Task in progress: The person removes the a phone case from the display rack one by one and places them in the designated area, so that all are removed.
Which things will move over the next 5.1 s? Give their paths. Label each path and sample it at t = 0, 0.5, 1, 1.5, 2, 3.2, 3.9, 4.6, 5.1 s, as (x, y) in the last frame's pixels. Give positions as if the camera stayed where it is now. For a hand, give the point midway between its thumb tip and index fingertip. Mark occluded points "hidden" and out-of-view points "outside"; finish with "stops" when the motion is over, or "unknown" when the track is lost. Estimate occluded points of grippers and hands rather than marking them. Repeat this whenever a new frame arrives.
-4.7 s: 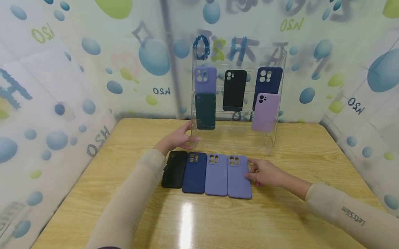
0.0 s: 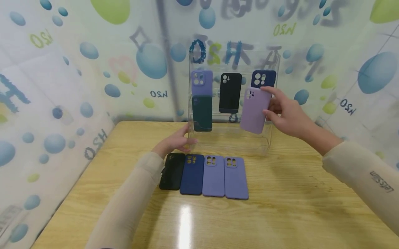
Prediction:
pink phone case: (255, 111) (254, 136) (256, 160) (258, 178) (256, 180) (251, 177) stops
right hand: (259, 100) (255, 125) (255, 146) (257, 162) (255, 172) (250, 173) (246, 167) (223, 143) (213, 129)

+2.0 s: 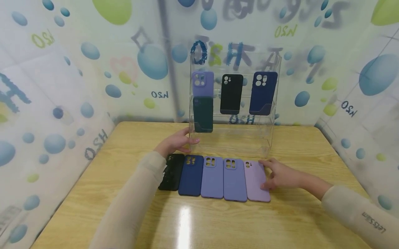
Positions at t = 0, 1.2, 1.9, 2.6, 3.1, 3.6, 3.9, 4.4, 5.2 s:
right hand: (256, 173) (250, 174) (247, 168) (224, 144) (214, 130) (207, 107) (204, 105) (205, 107) (209, 108)

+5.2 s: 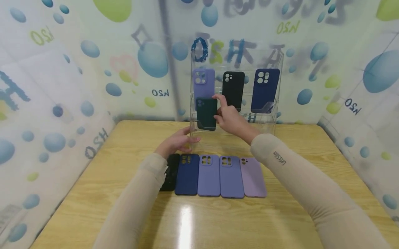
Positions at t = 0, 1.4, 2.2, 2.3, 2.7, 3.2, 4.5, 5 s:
pink phone case: (253, 177) (253, 177) (253, 177) (253, 177) (253, 177) (253, 177) (251, 177) (245, 177)
dark green phone case: (206, 114) (242, 114) (269, 149) (270, 154) (278, 174) (276, 179) (273, 181) (267, 180)
right hand: (210, 106) (250, 104) (273, 136) (274, 141) (280, 160) (278, 166) (273, 176) (268, 175)

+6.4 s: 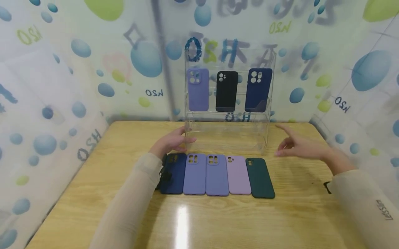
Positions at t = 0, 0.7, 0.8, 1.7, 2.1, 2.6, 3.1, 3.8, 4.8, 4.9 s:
navy phone case: (258, 90) (258, 90) (258, 90) (258, 92) (256, 91) (258, 82) (260, 75) (257, 98) (266, 148) (270, 155)
right hand: (271, 138) (263, 80) (263, 80) (263, 84) (262, 82) (264, 74) (268, 64) (264, 87) (270, 135) (274, 141)

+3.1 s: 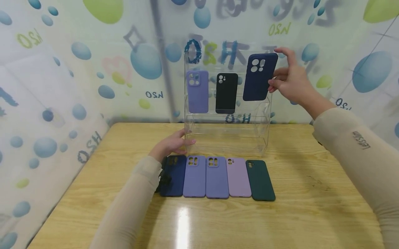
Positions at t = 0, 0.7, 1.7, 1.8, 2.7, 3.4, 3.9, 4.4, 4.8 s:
dark green phone case: (261, 180) (261, 180) (261, 180) (261, 180) (261, 180) (261, 180) (261, 180) (257, 180) (252, 180)
navy phone case: (259, 77) (256, 100) (266, 150) (270, 156) (284, 179) (282, 180) (282, 180) (280, 181) (274, 181)
right hand: (268, 66) (264, 89) (270, 137) (274, 142) (283, 165) (285, 168) (287, 172) (284, 173) (279, 173)

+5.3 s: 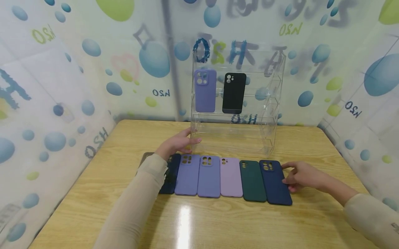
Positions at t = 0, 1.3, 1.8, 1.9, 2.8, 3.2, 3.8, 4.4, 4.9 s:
black phone case: (234, 93) (234, 93) (234, 93) (234, 93) (235, 93) (234, 94) (238, 88) (238, 89) (234, 118)
right hand: (280, 176) (260, 123) (244, 91) (243, 85) (238, 86) (239, 85) (245, 78) (245, 81) (243, 110)

